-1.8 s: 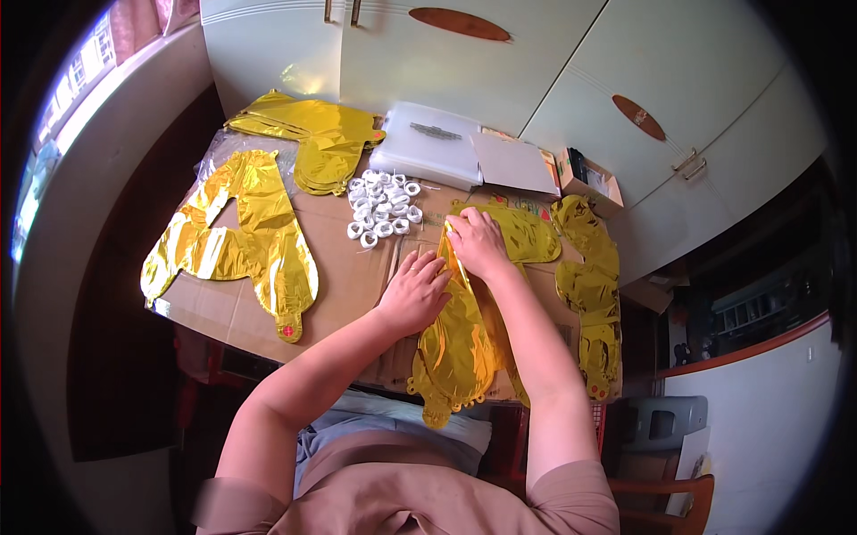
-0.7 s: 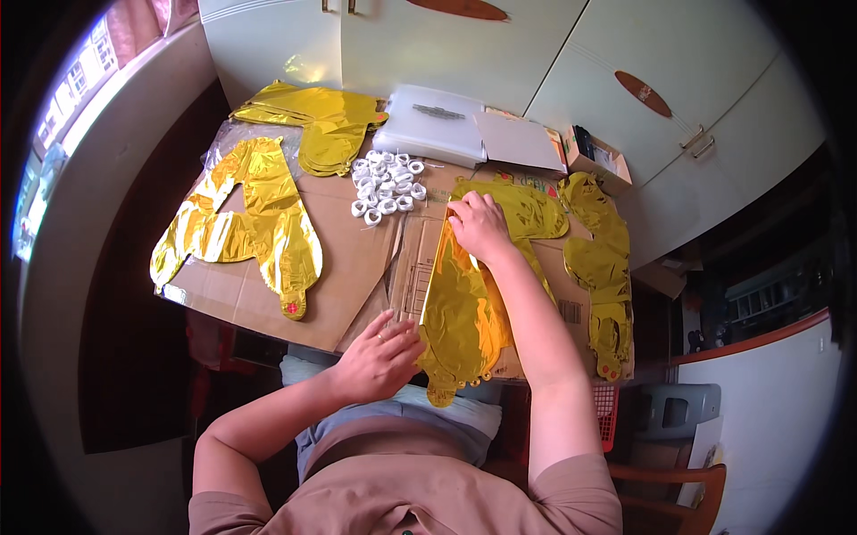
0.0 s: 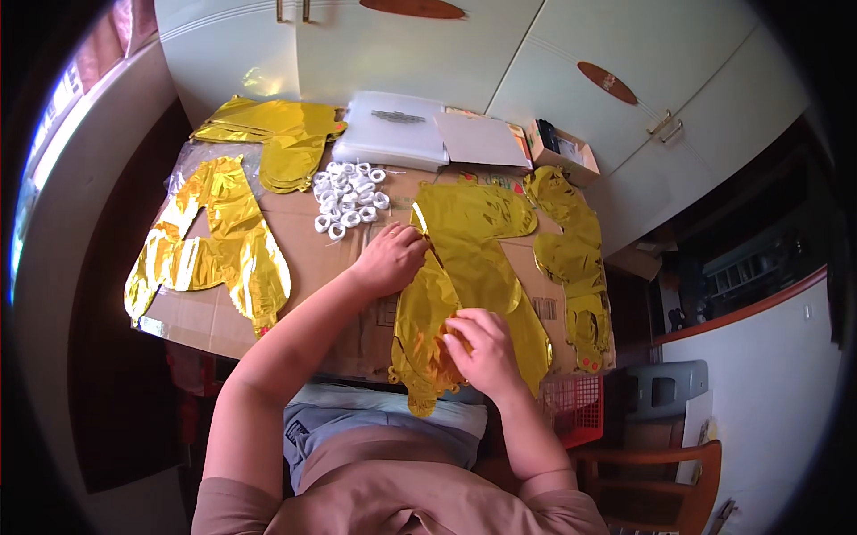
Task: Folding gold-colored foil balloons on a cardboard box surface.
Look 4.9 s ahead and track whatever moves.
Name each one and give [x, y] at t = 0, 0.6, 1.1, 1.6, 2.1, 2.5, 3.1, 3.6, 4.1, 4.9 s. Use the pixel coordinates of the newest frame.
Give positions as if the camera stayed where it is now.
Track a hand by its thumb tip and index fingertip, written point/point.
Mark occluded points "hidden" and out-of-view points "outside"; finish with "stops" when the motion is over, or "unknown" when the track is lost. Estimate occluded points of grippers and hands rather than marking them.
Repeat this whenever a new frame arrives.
right hand: [458, 331]/[462, 317] [521, 207]/[532, 212] [516, 198]/[521, 199] [441, 229]/[446, 215] [468, 213]/[468, 196] [472, 190]/[470, 176] [471, 185]/[463, 181] [479, 191]/[479, 188] [474, 182]/[469, 169] [477, 218]/[470, 200]

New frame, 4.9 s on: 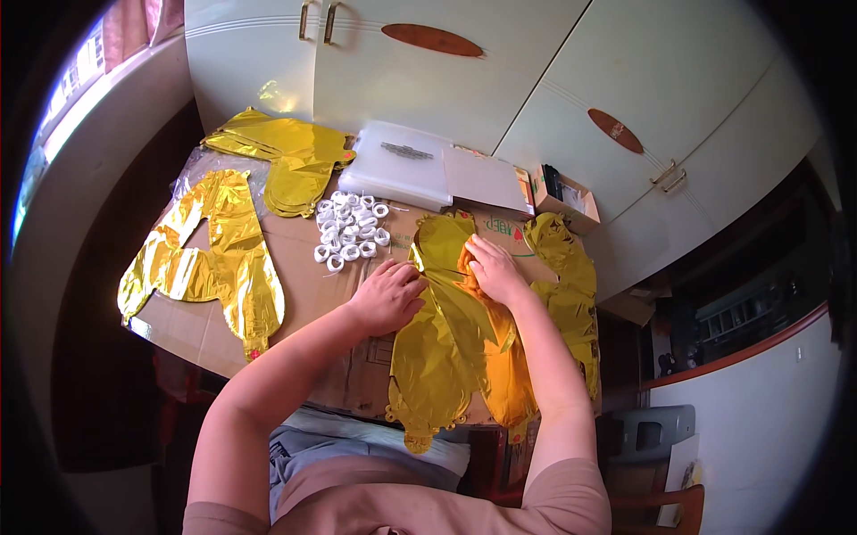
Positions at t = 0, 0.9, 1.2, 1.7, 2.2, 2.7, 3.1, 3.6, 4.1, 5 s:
left hand: [419, 301]/[427, 281] [426, 322]/[428, 279] [433, 302]/[430, 260] [445, 288]/[442, 243] [444, 289]/[437, 251] unknown
right hand: [474, 261]/[470, 243] [449, 269]/[453, 243] [447, 273]/[453, 247] [484, 278]/[493, 254] [475, 288]/[479, 266] [475, 240]/[471, 226] [478, 257]/[474, 237] [480, 253]/[471, 233] [516, 300]/[525, 283] [528, 400]/[540, 407]

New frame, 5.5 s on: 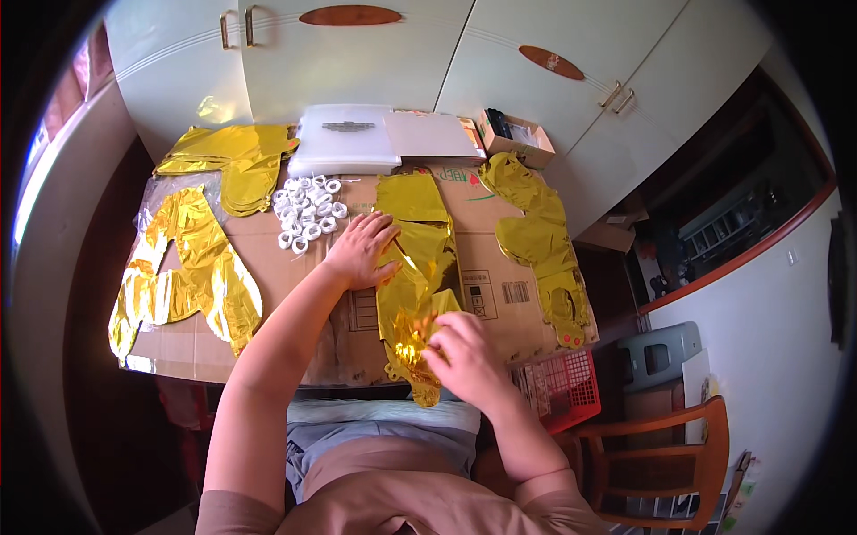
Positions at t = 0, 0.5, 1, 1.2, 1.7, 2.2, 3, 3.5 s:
right hand: [429, 351]/[440, 343] [437, 330]/[437, 317] [440, 265]/[444, 234] [439, 264]/[442, 234] [446, 246]/[444, 225] [446, 251]/[442, 226] [445, 255]/[450, 209] [458, 280]/[452, 242]

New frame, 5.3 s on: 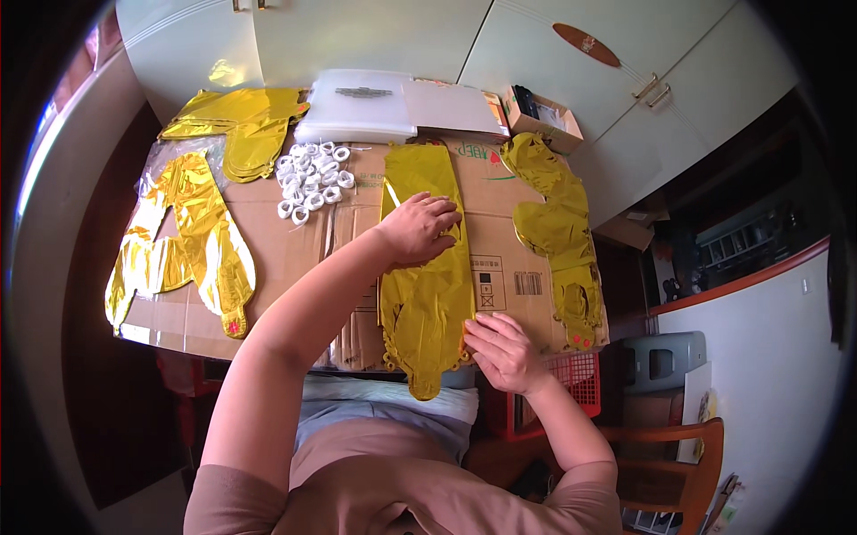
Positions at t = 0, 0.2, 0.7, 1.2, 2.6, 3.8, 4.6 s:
right hand: [477, 351]/[470, 335] [490, 321]/[484, 304] [474, 291]/[470, 266] [483, 349]/[475, 327] [456, 234]/[449, 216] [441, 368]/[431, 356] [439, 392]/[431, 378]

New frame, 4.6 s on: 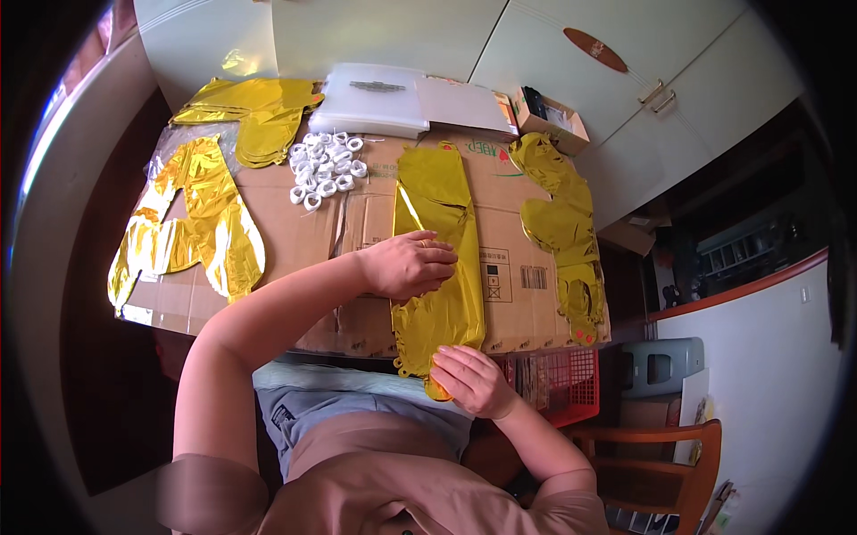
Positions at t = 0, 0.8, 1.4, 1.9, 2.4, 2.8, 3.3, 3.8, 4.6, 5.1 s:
gold foil letter balloon: [442, 267] [439, 264] [439, 258] [436, 271] [433, 279] [430, 278] [424, 239] [432, 238] [418, 235] [389, 232]
left hand: [434, 288]/[451, 271] [434, 286]/[450, 270] [434, 285]/[450, 270] [438, 277]/[450, 266] [476, 270]/[486, 280] [475, 268]/[486, 279] [460, 234]/[486, 269] [455, 218]/[483, 235] [408, 255]/[414, 259] [385, 275]/[384, 250]
right hand: [444, 382]/[437, 367] [449, 366]/[445, 356] [448, 357]/[448, 342] [447, 370]/[443, 357] [445, 381]/[436, 365] [455, 373]/[449, 351] [473, 295]/[465, 276] [444, 217]/[437, 210] [424, 190]/[430, 191] [385, 193]/[389, 189]

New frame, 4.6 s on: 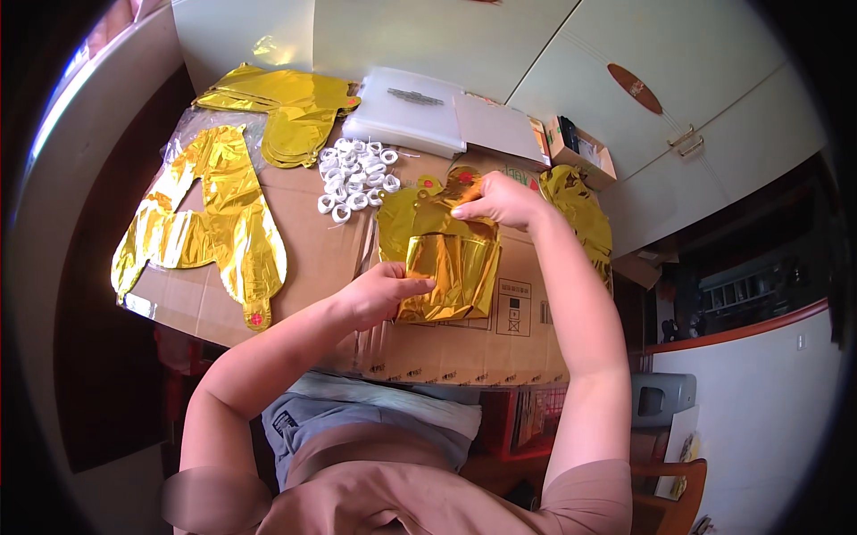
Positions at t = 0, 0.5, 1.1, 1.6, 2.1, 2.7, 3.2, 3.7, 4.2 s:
gold foil letter balloon: [445, 261] [415, 255] [413, 302] [421, 307] [409, 312] [375, 324] [355, 328] [358, 341] [462, 367]
left hand: [435, 282]/[438, 285] [409, 300]/[409, 272] [417, 309]/[468, 321] [414, 292]/[458, 304] [388, 298]/[435, 302] [357, 376]/[328, 325] [328, 388]/[294, 366] [361, 385]/[375, 379] [415, 324]/[414, 303]
right hand: [456, 216]/[461, 217] [416, 213]/[419, 209] [493, 356]/[485, 341] [425, 273]/[413, 263] [422, 277]/[409, 269] [370, 288]/[357, 280] [338, 299]/[327, 290] [430, 347]/[423, 334] [499, 451]/[492, 438]

